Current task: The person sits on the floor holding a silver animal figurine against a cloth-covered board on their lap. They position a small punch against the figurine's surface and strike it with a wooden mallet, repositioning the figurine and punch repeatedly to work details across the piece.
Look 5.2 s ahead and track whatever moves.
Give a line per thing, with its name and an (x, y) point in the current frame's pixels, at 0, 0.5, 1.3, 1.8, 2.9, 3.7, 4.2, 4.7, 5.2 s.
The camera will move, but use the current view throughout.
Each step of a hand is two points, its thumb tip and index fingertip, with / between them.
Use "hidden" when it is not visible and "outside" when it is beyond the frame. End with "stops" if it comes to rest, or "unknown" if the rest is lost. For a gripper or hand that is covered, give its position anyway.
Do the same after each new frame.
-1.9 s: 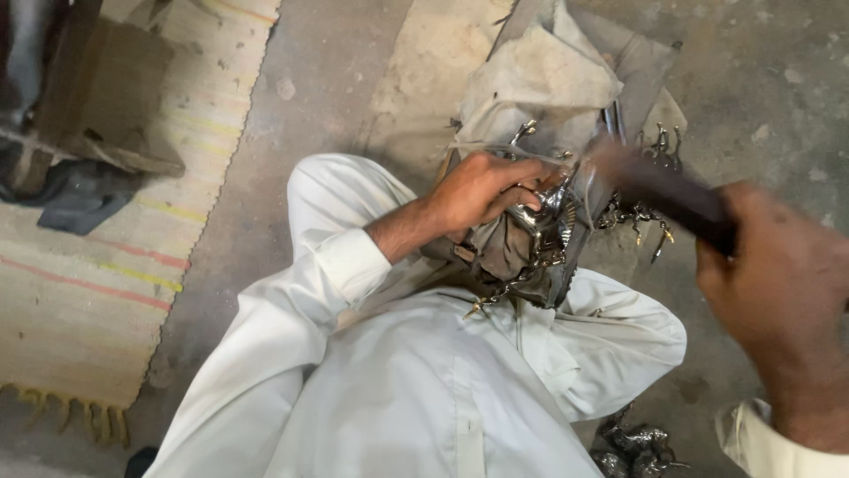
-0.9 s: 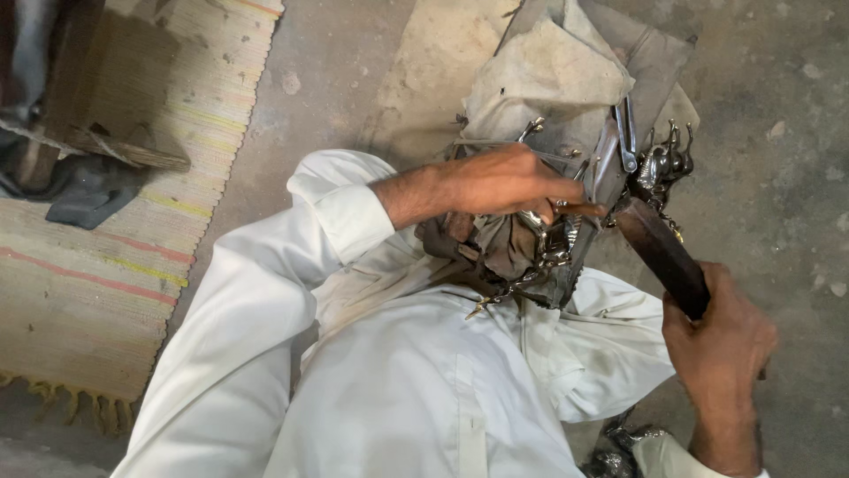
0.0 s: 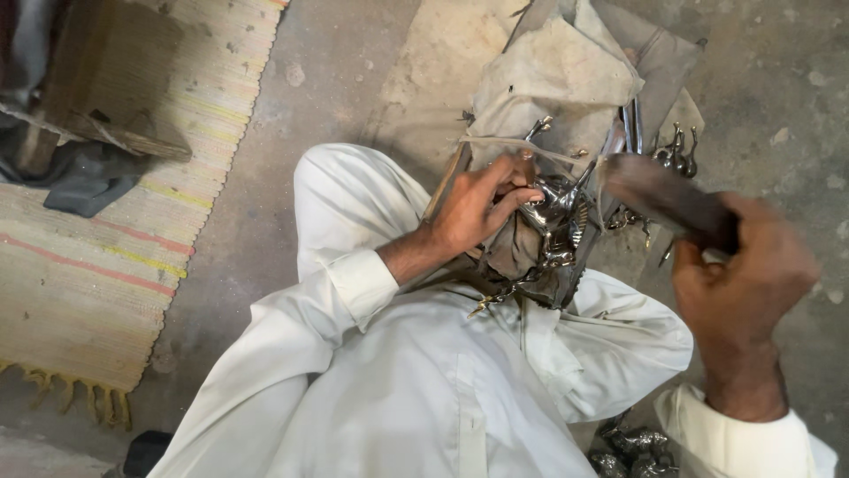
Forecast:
dark wooden mallet stick: (703, 220) (750, 193) (711, 282) (709, 279) (689, 179) (791, 238) (697, 281) (727, 274) (713, 262)
small brown punch: (521, 175) (551, 177) (572, 222) (585, 212) (524, 178) (571, 202) (557, 142) (593, 208) (585, 204)
left hand: (533, 196)/(522, 176) (538, 199)/(554, 174) (537, 211)/(579, 209) (551, 211)/(591, 203) (537, 198)/(531, 171) (543, 210)/(578, 193) (556, 186)/(558, 161) (563, 226)/(589, 201) (556, 212)/(588, 192)
right hand: (684, 220)/(713, 202) (735, 209)/(733, 168) (712, 297)/(726, 275) (697, 289)/(721, 276) (701, 201)/(712, 163) (734, 248)/(757, 228) (678, 306)/(694, 273) (679, 271)/(712, 267) (704, 268)/(722, 242)

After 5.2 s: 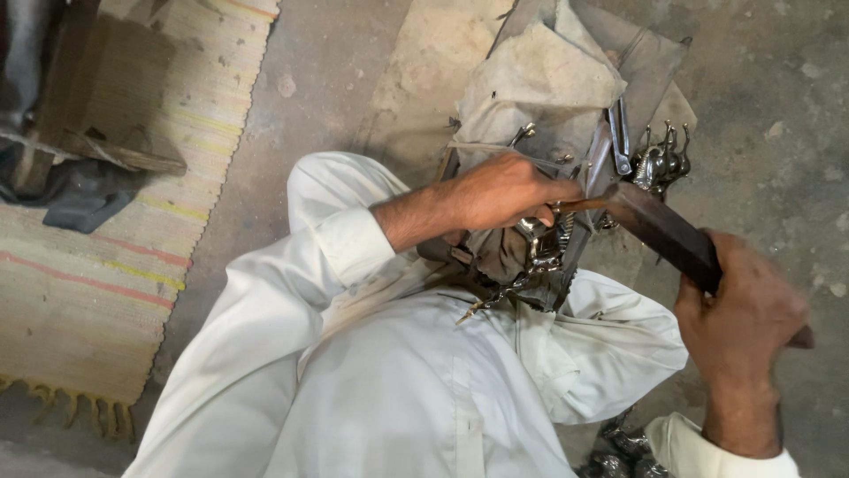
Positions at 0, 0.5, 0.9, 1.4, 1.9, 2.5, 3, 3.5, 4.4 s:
dark wooden mallet stick: (703, 260) (697, 217) (678, 157) (760, 183) (696, 247) (726, 242) (729, 206) (678, 146) (701, 201)
small brown punch: (574, 206) (525, 175) (521, 179) (567, 183) (560, 165) (593, 197) (574, 179) (522, 173) (538, 165)
left hand: (546, 214)/(577, 194) (532, 201)/(523, 175) (534, 204)/(523, 184) (550, 213)/(560, 181) (553, 203)/(560, 170) (562, 221)/(583, 191) (554, 209)/(563, 176) (534, 202)/(518, 176) (535, 197)/(542, 161)
right hand: (695, 266)/(711, 239) (687, 232)/(700, 198) (690, 186)/(674, 138) (723, 205)/(734, 170) (685, 265)/(696, 231) (708, 254)/(729, 234) (709, 213)/(737, 181) (677, 150)/(694, 130) (692, 226)/(728, 181)

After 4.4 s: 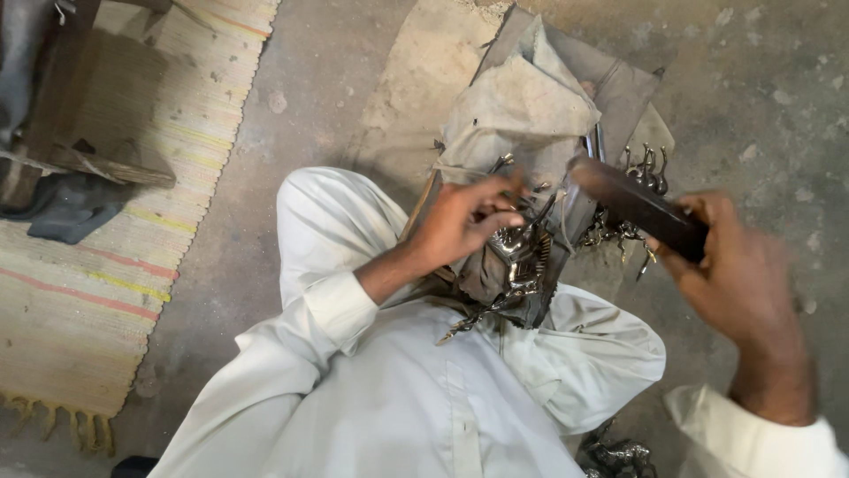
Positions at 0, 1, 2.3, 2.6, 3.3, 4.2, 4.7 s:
dark wooden mallet stick: (670, 226) (593, 296) (684, 203) (642, 221) (673, 203) (655, 192) (624, 192)
small brown punch: (517, 189) (460, 188) (486, 208) (488, 211) (487, 205) (486, 205) (491, 212)
left hand: (515, 219)/(522, 185) (483, 218)/(478, 197) (490, 224)/(489, 205) (481, 223)/(494, 209) (497, 224)/(486, 210) (495, 226)/(487, 204) (494, 229)/(491, 222)
right hand: (661, 249)/(694, 208) (585, 288)/(580, 274) (671, 210)/(676, 182) (652, 231)/(641, 197) (667, 206)/(676, 191) (657, 207)/(659, 180) (648, 213)/(641, 170)

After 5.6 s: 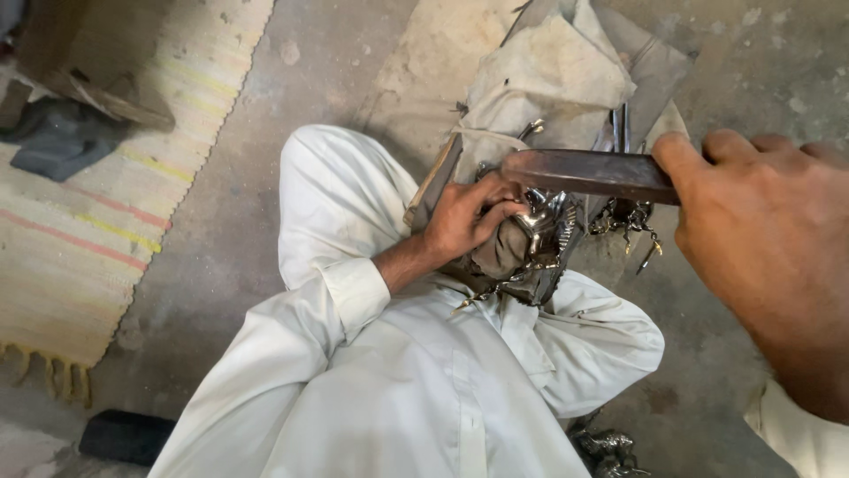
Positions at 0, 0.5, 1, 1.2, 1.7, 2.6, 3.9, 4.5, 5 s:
dark wooden mallet stick: (670, 179) (680, 170) (574, 263) (568, 264) (555, 256) (534, 245) (532, 253) (533, 268) (542, 261)
small brown punch: (508, 186) (472, 162) (459, 163) (453, 165) (445, 157) (446, 149) (440, 153) (443, 154) (417, 124)
silver animal figurine: (541, 218) (541, 218) (524, 211) (522, 209) (514, 201) (490, 194) (487, 191) (488, 181) (493, 187)
left hand: (521, 207)/(509, 193) (505, 187)/(491, 172) (457, 173)/(465, 169) (452, 174)/(459, 168) (447, 166)/(450, 161) (450, 159)/(454, 122) (448, 163)/(447, 134) (442, 168)/(453, 146) (425, 138)/(423, 130)
right hand: (709, 203)/(688, 169) (689, 204)/(694, 160) (545, 265)/(553, 257) (533, 263)/(543, 261) (525, 250)/(528, 252) (488, 240)/(498, 247) (486, 251)/(497, 260) (491, 263)/(503, 271) (505, 260)/(514, 264)

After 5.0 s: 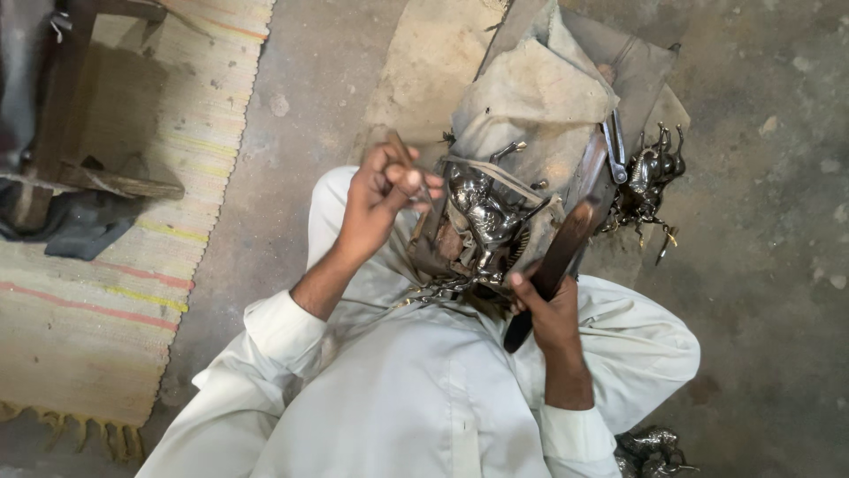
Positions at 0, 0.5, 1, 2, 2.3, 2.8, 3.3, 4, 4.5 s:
dark wooden mallet stick: (552, 272) (592, 264) (656, 229) (634, 235) (639, 243) (642, 252) (665, 214) (668, 202) (650, 231)
small brown punch: (407, 162) (507, 178) (522, 200) (524, 181) (551, 212) (549, 213) (519, 201) (504, 197) (537, 187)
silver animal figurine: (488, 216) (491, 251) stops
left hand: (417, 174)/(414, 166) (499, 214)/(503, 184) (499, 215)/(512, 190) (516, 213)/(524, 180) (523, 224)/(544, 202) (517, 222)/(538, 204) (513, 217)/(512, 191) (513, 219)/(503, 194) (527, 215)/(536, 181)
right hand: (515, 277)/(524, 278) (570, 282)/(568, 256) (648, 244)/(658, 203) (602, 260)/(611, 235) (604, 261)/(629, 253) (633, 269)/(650, 239) (657, 237)/(662, 195) (664, 225)/(655, 183) (629, 247)/(654, 230)

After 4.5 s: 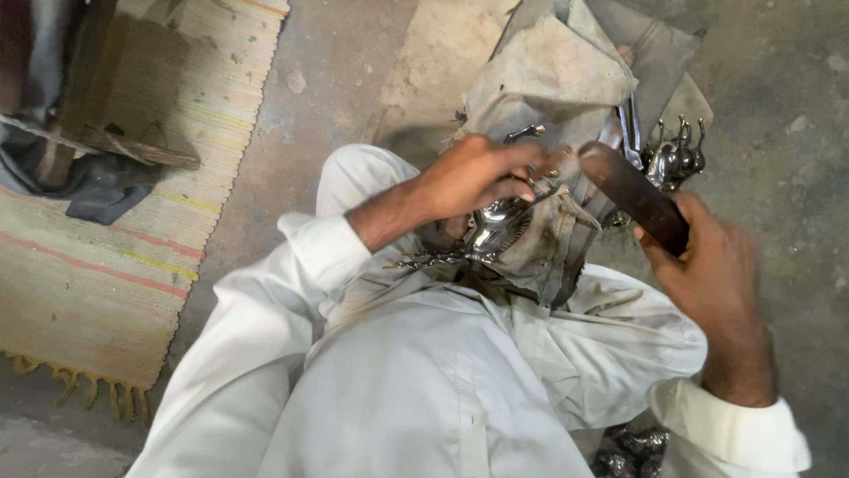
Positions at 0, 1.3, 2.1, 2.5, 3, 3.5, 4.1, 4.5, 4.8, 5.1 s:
dark wooden mallet stick: (661, 219) (678, 186) (692, 213) (664, 220) (678, 216) (691, 174) (669, 166) (663, 193) (683, 189) (710, 183)
small brown punch: (547, 167) (506, 172) (513, 165) (562, 180) (555, 177) (524, 170) (500, 172) (517, 170) (518, 178) (546, 173)
left hand: (534, 195)/(545, 161) (511, 191)/(497, 171) (516, 188)/(513, 166) (534, 198)/(551, 171) (528, 194)/(540, 170) (518, 188)/(510, 166) (508, 187)/(487, 172) (516, 192)/(514, 166) (520, 197)/(513, 174) (531, 198)/(540, 174)
right hand: (638, 234)/(665, 218) (673, 215)/(668, 169) (679, 228)/(678, 187) (637, 228)/(667, 219) (662, 230)/(683, 203) (675, 192)/(676, 159) (667, 187)/(653, 145) (646, 213)/(651, 168) (672, 200)/(676, 153) (699, 201)/(704, 157)

